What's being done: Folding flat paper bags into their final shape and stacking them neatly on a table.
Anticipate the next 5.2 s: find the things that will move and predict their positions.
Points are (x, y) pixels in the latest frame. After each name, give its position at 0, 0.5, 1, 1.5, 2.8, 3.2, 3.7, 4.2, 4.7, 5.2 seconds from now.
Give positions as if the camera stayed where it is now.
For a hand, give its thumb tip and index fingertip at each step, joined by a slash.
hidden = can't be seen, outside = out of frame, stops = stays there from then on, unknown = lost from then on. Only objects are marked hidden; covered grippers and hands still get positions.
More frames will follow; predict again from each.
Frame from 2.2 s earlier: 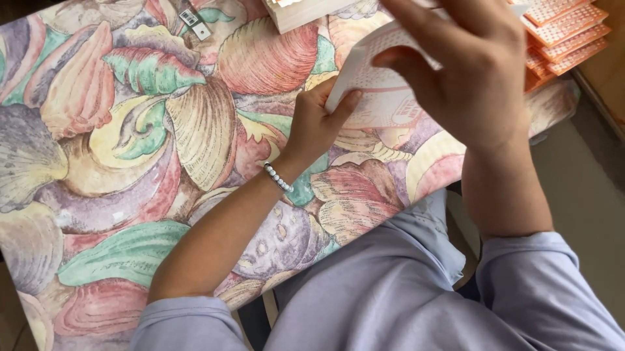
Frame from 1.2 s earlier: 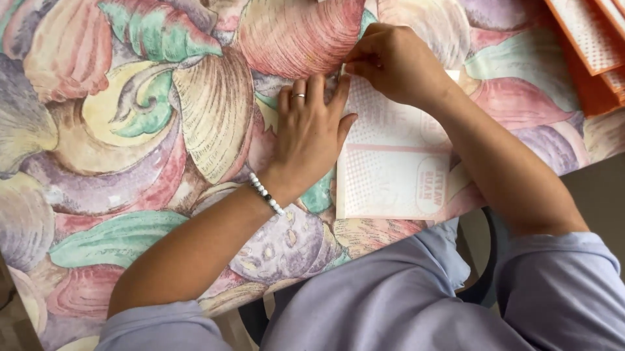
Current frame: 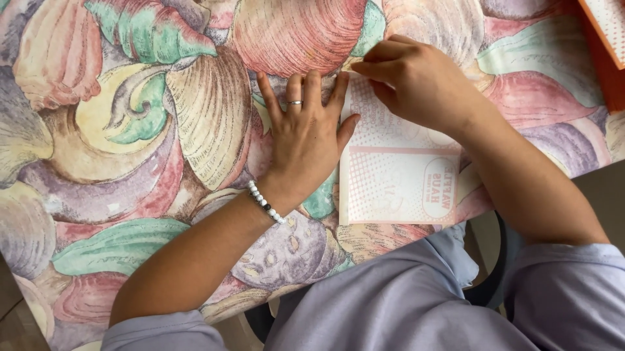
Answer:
left hand: (359, 114)/(345, 71) (356, 113)/(341, 80) (355, 114)/(340, 79) (355, 113)/(346, 70) (359, 105)/(368, 72) (362, 106)/(369, 71) (362, 106)/(374, 75) (366, 107)/(375, 75) stops
right hand: (369, 76)/(356, 73) (368, 83)/(375, 86) (372, 89)/(363, 78) (372, 88)/(354, 74) (435, 92)/(421, 84) (461, 78)/(446, 77) (445, 88)/(465, 102) (442, 84)/(439, 78) (436, 87)/(443, 89) (435, 92)/(436, 87)

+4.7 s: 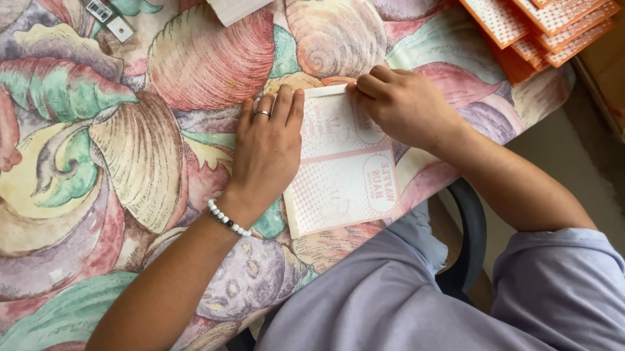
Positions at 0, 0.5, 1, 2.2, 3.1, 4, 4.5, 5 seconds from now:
orange and white Waffle Haus paper bag: (342, 158) (339, 157) (337, 154) (342, 154) (343, 152) (342, 154) (338, 153) (368, 129)
left hand: (295, 125)/(300, 90) (294, 124)/(300, 91) (294, 126)/(299, 90) (298, 125)/(307, 84) (286, 113)/(296, 94) (300, 123)/(297, 96) (306, 113)/(295, 93) (346, 85)/(323, 49)
right hand: (355, 93)/(363, 93) (357, 97)/(358, 92) (369, 94)/(344, 84) (366, 85)/(375, 93) (362, 94)/(358, 98) (330, 103)/(323, 100) (381, 101)/(372, 89) (410, 108)/(415, 83)

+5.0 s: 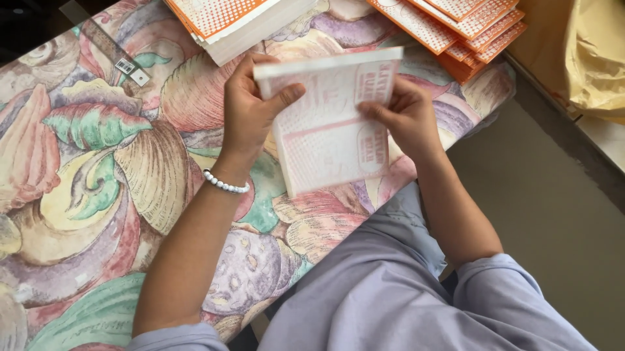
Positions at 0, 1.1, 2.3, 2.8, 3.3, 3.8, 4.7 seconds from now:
orange and white Waffle Haus paper bag: (330, 125) (355, 84) (329, 124) (331, 114) (318, 103) (336, 124) (341, 120)
left hand: (302, 88)/(284, 66) (292, 87)/(292, 75) (320, 106)/(314, 80) (307, 97)/(301, 84) (300, 89)/(294, 79) (307, 97)/(306, 91) (317, 113)/(309, 103)
right hand: (363, 106)/(364, 87) (377, 90)/(382, 65) (331, 101)/(334, 56) (347, 79)/(362, 68) (343, 91)/(365, 78) (382, 117)/(404, 70) (385, 100)/(397, 94)

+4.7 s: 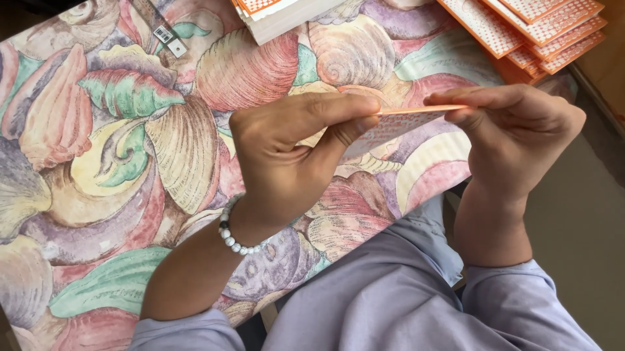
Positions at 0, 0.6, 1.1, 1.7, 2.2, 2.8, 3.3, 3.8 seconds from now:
orange and white Waffle Haus paper bag: (395, 125) (383, 110) (367, 113) (350, 127) (354, 129) (349, 130) stops
left hand: (376, 117)/(372, 107) (342, 82)/(342, 78) (313, 107)/(305, 108) (321, 164)/(329, 134) (325, 172)/(328, 132) (328, 172)/(326, 130) (326, 169)/(334, 132) (327, 167)/(329, 131)
right hand: (445, 107)/(458, 102) (375, 65)/(393, 34) (330, 138)/(337, 140) (342, 166)/(340, 167) (373, 152)/(362, 158) (340, 123)/(325, 107) (376, 125)/(365, 119) (396, 144)/(388, 144)

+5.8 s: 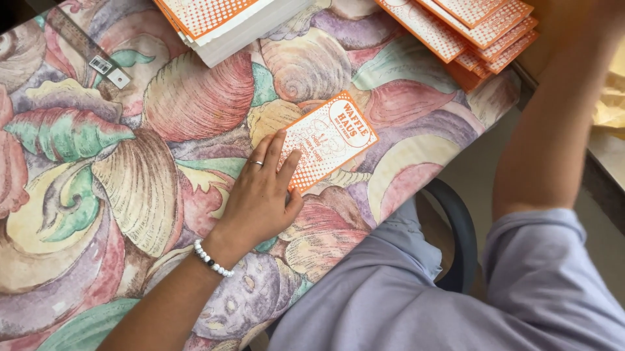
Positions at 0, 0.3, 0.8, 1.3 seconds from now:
right hand: (463, 44)/(474, 26) (313, 134)/(304, 126) (351, 110)/(340, 104) (359, 166)/(353, 165)

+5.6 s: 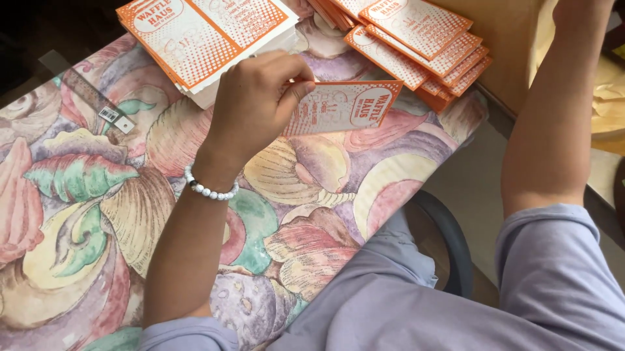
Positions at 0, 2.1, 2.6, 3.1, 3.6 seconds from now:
orange and white Waffle Haus paper bag: (339, 107) (419, 20) stops
orange and white Waffle Haus paper bag: (207, 27) (207, 27) (207, 27) (207, 17) (206, 15)
left hand: (310, 83)/(304, 85) (230, 74)/(211, 49) (229, 64)/(219, 61) (210, 61)/(209, 59) (204, 56)/(170, 49)

